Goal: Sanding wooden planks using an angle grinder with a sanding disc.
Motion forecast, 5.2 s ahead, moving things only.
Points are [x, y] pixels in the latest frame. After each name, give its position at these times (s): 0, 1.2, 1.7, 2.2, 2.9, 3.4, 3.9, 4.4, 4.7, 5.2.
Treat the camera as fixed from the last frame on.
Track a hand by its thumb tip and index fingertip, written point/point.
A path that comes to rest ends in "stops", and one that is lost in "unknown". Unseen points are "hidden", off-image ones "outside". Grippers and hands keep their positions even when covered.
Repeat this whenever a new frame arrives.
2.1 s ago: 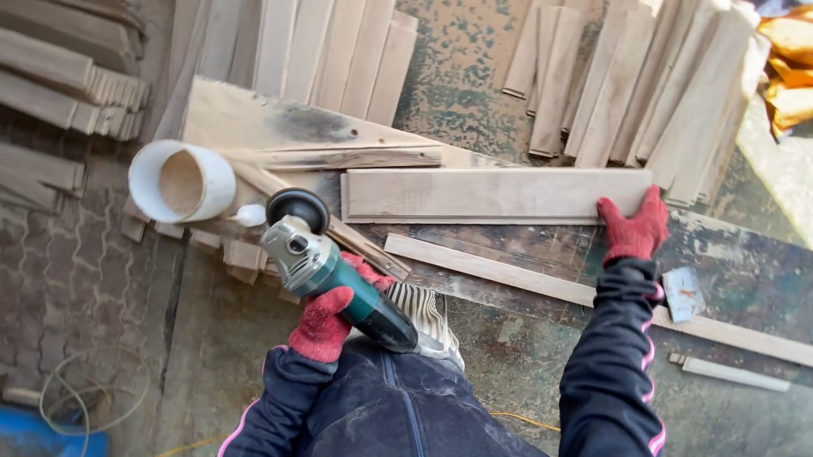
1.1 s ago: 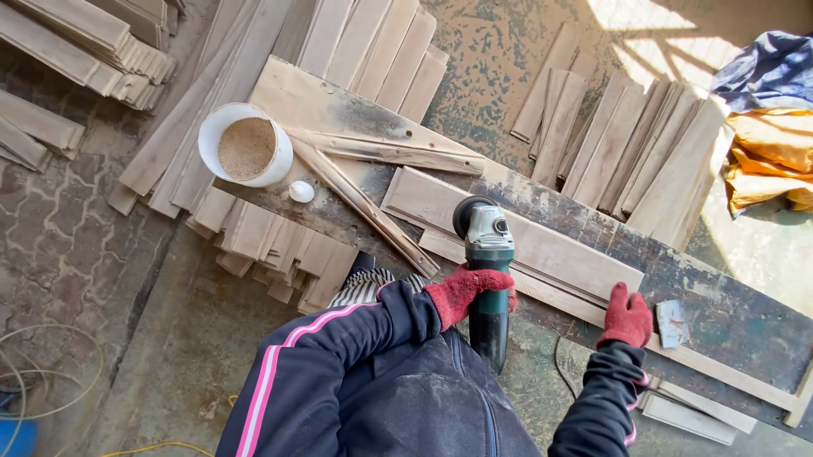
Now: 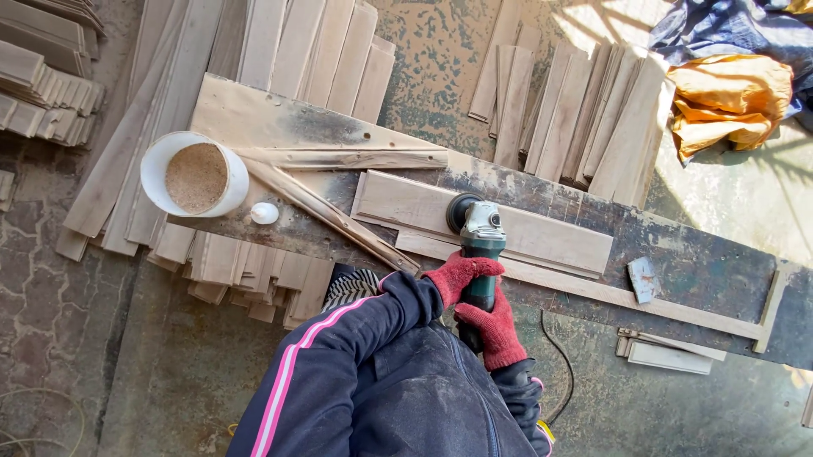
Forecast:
green angle grinder: [480, 258] [448, 241] [458, 240] [473, 239] [461, 230] [459, 227] [513, 228] [498, 227] [450, 227] [469, 233]
left hand: [502, 272]/[492, 259] [470, 242]/[461, 236] [479, 241]/[470, 236] [496, 244]/[487, 238] [482, 233]/[473, 228] [482, 224]/[464, 221] [530, 230]/[520, 227] [515, 230]/[504, 225] [473, 225]/[459, 221] [485, 234]/[477, 230]
right hand: [456, 306]/[473, 294] [425, 286]/[445, 275] [432, 283]/[452, 274] [444, 280]/[463, 273] [431, 273]/[451, 266] [433, 268]/[451, 254] [482, 265]/[498, 261] [465, 270]/[483, 263] [424, 270]/[444, 259] [435, 280]/[454, 272]

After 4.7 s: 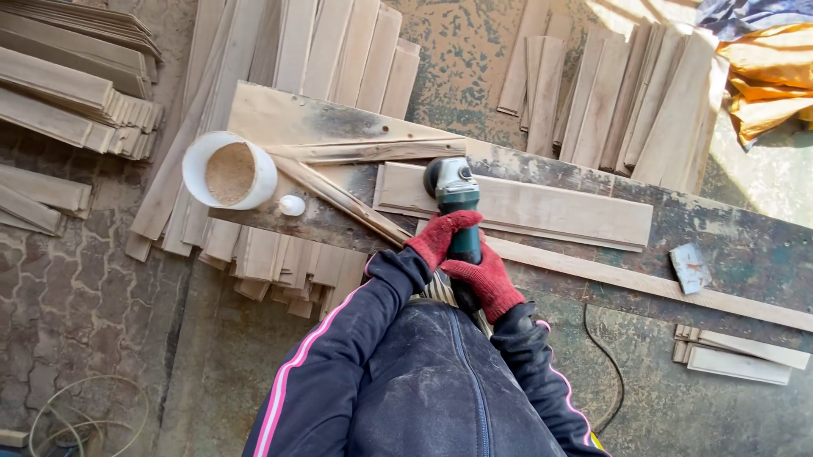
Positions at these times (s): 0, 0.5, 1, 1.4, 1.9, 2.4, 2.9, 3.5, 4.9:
green angle grinder: [461, 221] [480, 226] [437, 228] [518, 240] [481, 246] [403, 256] [406, 252] [472, 258] [451, 243]
grooved wooden plank: [513, 207] [513, 207] [513, 207] [513, 207] [513, 207] [487, 185] [470, 207] [486, 216] [470, 196]
left hand: [484, 219]/[472, 215] [497, 227]/[490, 224] [457, 222]/[449, 220] [537, 242]/[528, 237] [501, 251]/[497, 242] [405, 255]/[416, 242] [416, 252]/[424, 239] [499, 256]/[486, 251] [474, 245]/[464, 237]
right hand: [434, 264]/[455, 253] [446, 274]/[466, 267] [413, 276]/[433, 257] [486, 282]/[503, 275] [453, 295]/[474, 280] [603, 189]/[640, 187] [591, 222]/[602, 242] [605, 212]/[635, 206] [421, 294]/[450, 273]

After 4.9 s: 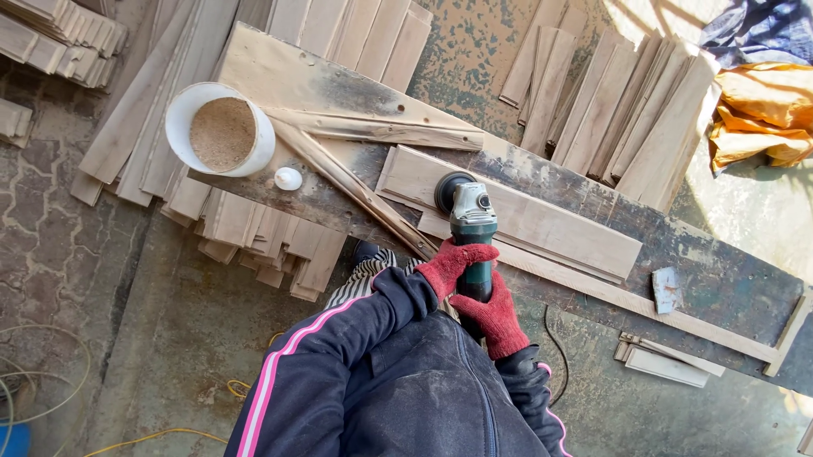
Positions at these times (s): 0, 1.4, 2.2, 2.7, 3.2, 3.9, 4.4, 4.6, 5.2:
green angle grinder: [474, 248] [506, 253] [471, 237] [438, 223] [448, 225] [507, 235] [515, 234] [506, 231] [530, 248]
left hand: [499, 254]/[484, 242] [529, 262]/[515, 252] [498, 243]/[480, 235] [467, 224]/[447, 222] [474, 230]/[459, 223] [534, 247]/[516, 238] [542, 241]/[525, 235] [540, 238]/[511, 232] [556, 259]/[540, 254]
right hand: [440, 297]/[468, 278] [469, 301]/[494, 287] [437, 288]/[463, 272] [406, 275]/[435, 254] [415, 276]/[442, 253] [466, 277]/[488, 270] [478, 274]/[499, 265] [470, 271]/[492, 260] [482, 284]/[506, 278]

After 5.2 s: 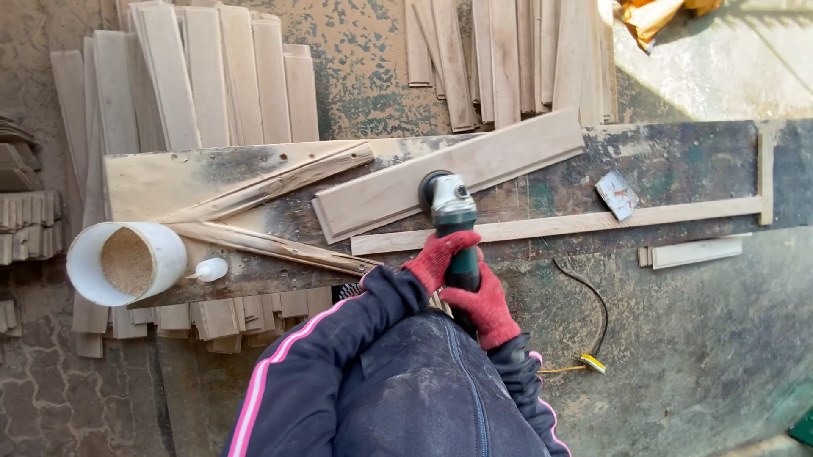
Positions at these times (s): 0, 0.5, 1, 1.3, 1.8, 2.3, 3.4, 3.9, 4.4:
green angle grinder: [457, 237] [372, 266] [383, 258] [386, 254] [410, 254] [454, 251] [406, 251] [377, 250] [397, 243]
grooved wooden plank: [450, 174] [430, 175] [418, 191] [410, 199] [406, 200] [398, 217] stops
left hand: [482, 236]/[472, 235] [395, 264]/[397, 248] [408, 254]/[404, 240] [405, 246]/[406, 237] [435, 250]/[427, 244] [477, 260]/[465, 248] [428, 251]/[418, 242] [395, 247]/[388, 240] [414, 240]/[406, 233]
right hand: [429, 295]/[454, 273] [525, 155]/[559, 134] [514, 181]/[545, 167] [533, 175]/[555, 169] [505, 180]/[535, 150] [437, 298]/[455, 275] [394, 299]/[411, 279] [362, 301]/[381, 277] [382, 292]/[400, 270]

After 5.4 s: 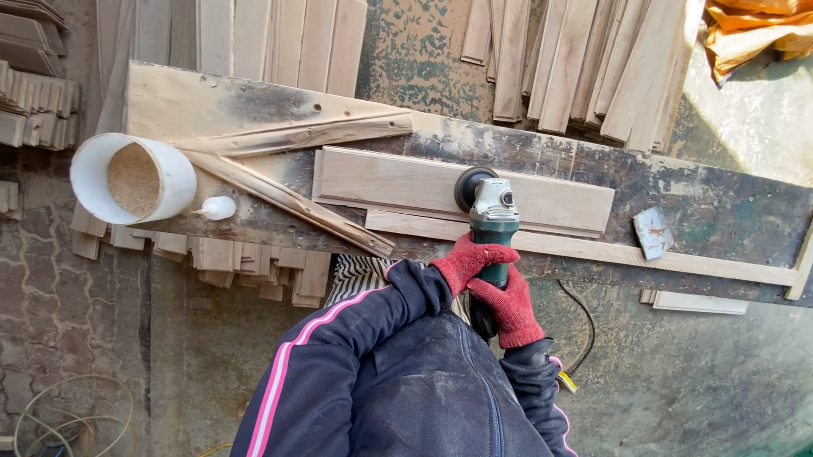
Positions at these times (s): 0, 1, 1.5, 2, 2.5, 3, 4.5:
green angle grinder: [492, 241] [407, 233] [455, 234] [492, 240] [434, 231] [396, 219] [400, 215]
left hand: [516, 255]/[502, 240] [427, 236]/[420, 223] [478, 242]/[467, 230] [514, 254]/[502, 239] [456, 237]/[446, 223] [415, 223]/[408, 214] [415, 226]/[415, 222]
right hand: [461, 285]/[481, 271] [379, 278]/[405, 258] [426, 272]/[448, 260] [459, 277]/[479, 269] [406, 273]/[428, 257] [370, 267]/[395, 246] [378, 264]/[402, 232]

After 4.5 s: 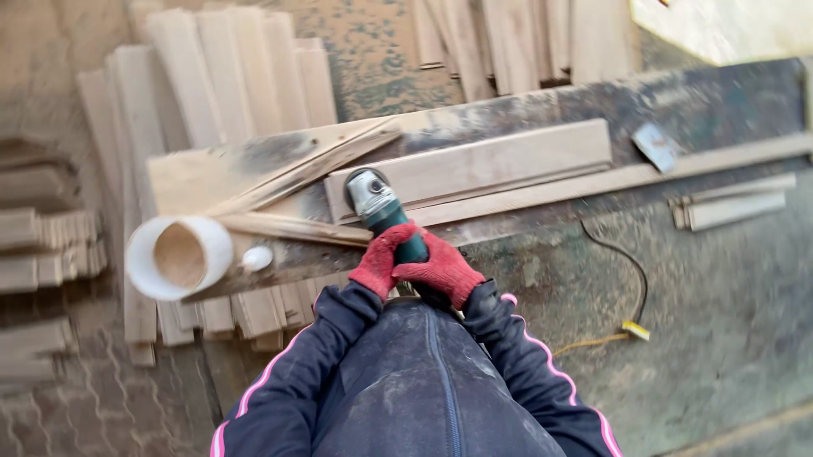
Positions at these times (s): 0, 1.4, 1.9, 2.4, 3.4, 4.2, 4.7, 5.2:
green angle grinder: [391, 225] [477, 214] [587, 207] [538, 209] [587, 190] [534, 190] [571, 203] [585, 205]
left hand: [409, 230]/[408, 227] [413, 164]/[405, 149] [424, 171]/[417, 154] [422, 167]/[418, 152] stops
right hand: [385, 274]/[399, 239] [457, 247]/[474, 226] [556, 224]/[576, 214] [510, 236]/[528, 216] [557, 210]/[575, 193] [506, 216]/[522, 196] [541, 226]/[560, 205] [551, 225]/[571, 210]

